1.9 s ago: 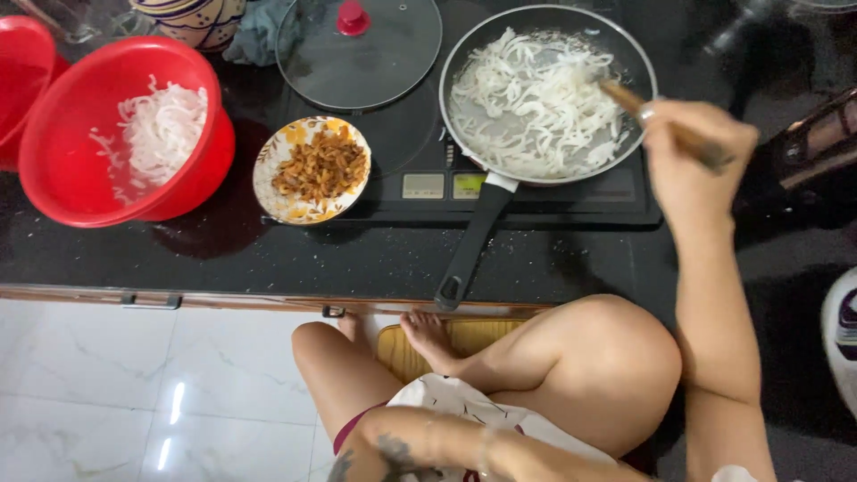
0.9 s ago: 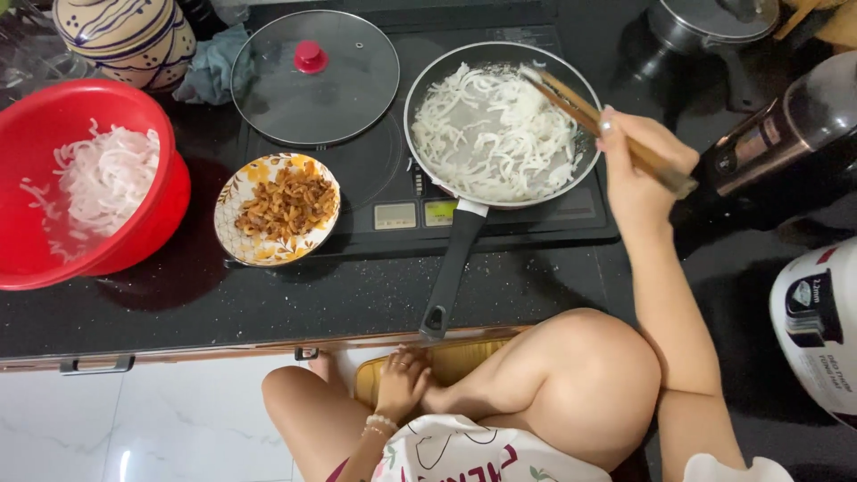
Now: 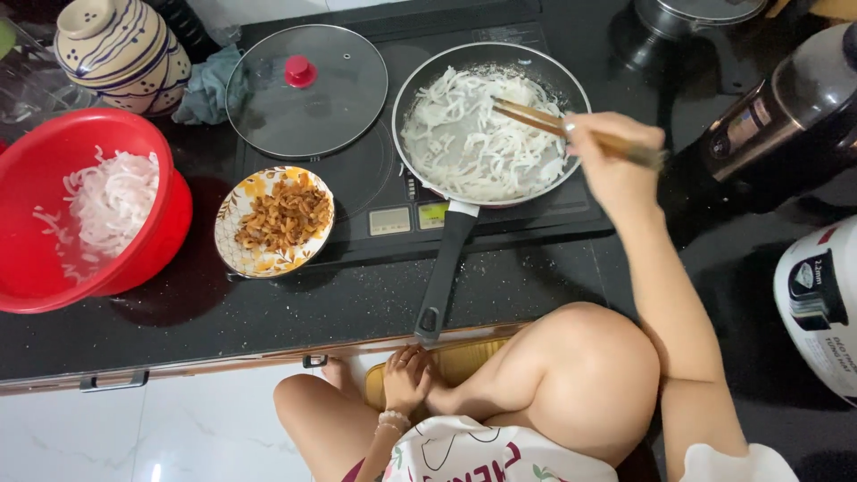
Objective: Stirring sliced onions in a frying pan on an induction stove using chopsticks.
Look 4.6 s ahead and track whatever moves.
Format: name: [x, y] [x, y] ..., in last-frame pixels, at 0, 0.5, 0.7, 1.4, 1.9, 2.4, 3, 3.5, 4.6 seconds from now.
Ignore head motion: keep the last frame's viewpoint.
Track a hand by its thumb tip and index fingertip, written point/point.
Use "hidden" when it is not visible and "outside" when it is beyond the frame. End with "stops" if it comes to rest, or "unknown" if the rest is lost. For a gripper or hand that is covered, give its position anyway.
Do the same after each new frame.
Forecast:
pair of wooden chopsticks: [578, 133] [546, 161] [541, 175] [605, 159] [551, 207] [620, 184] [618, 156] [556, 193] [574, 160]
right hand: [571, 123]/[565, 122] [542, 162]/[532, 159] [539, 174]/[531, 176] [595, 151]/[585, 160] [544, 201]/[534, 200] [602, 165]/[594, 163] [607, 138]/[600, 150] [548, 190]/[541, 189] [571, 147]/[557, 146]

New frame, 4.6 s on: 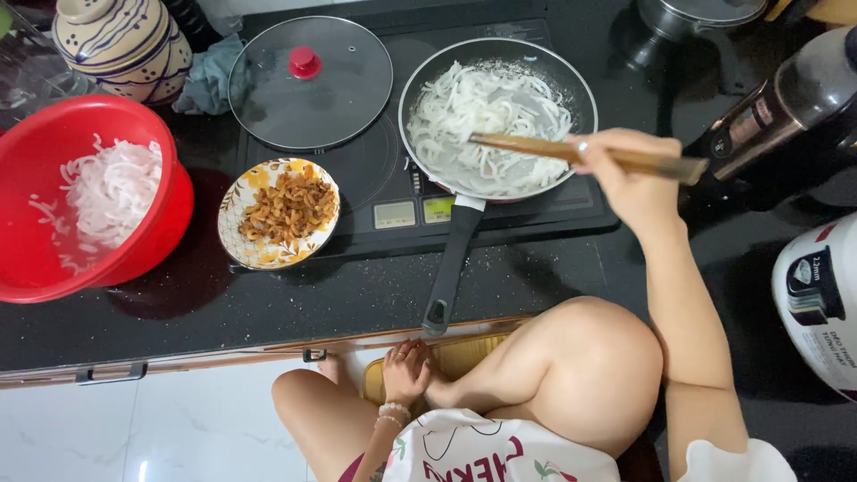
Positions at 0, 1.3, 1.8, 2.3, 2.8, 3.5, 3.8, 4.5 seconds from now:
pair of wooden chopsticks: [588, 154] [553, 151] [597, 128] [595, 171] [688, 121] [571, 188] [562, 191] [637, 135]
right hand: [586, 141]/[571, 140] [552, 143]/[543, 140] [593, 117]/[586, 120] [585, 165]/[578, 169] [689, 97]/[681, 98] [562, 182]/[554, 189] [555, 185]/[544, 186] [631, 116]/[624, 121]

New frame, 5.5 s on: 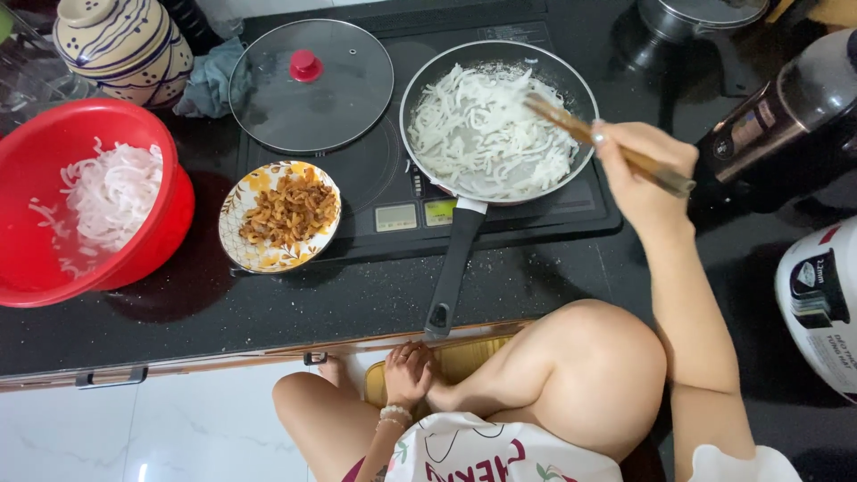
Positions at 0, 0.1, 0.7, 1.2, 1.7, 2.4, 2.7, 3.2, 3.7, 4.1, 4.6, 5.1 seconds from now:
pair of wooden chopsticks: [609, 145] [631, 140] [640, 135] [560, 188] [595, 142] [561, 196] [628, 158] [602, 191] [629, 142] [569, 161] [553, 140] [584, 127]
right hand: [601, 128]/[592, 141] [626, 122]/[617, 134] [633, 117]/[625, 120] [556, 187]/[544, 188] [589, 139]/[581, 140] [555, 194]/[545, 196] [622, 142]/[610, 139] [587, 184]/[578, 186] [617, 126]/[610, 127] [566, 157]/[559, 169] [552, 148]/[545, 145] [581, 124]/[574, 122]

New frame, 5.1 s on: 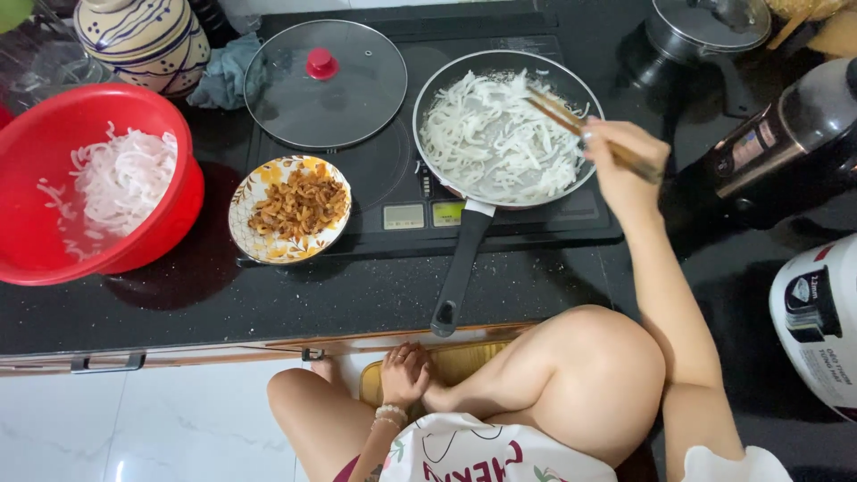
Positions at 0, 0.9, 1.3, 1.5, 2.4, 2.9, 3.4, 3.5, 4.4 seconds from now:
pair of wooden chopsticks: [593, 137] [618, 143] [601, 156] [568, 178] [594, 153] [602, 174] [592, 183] [613, 168] [576, 195]
right hand: [590, 133]/[584, 131] [613, 127]/[609, 131] [595, 146]/[586, 149] [566, 171]/[557, 173] [592, 144]/[582, 142] [596, 164]/[585, 169] [591, 171]/[578, 168] [607, 156]/[598, 158] [569, 187]/[566, 191]

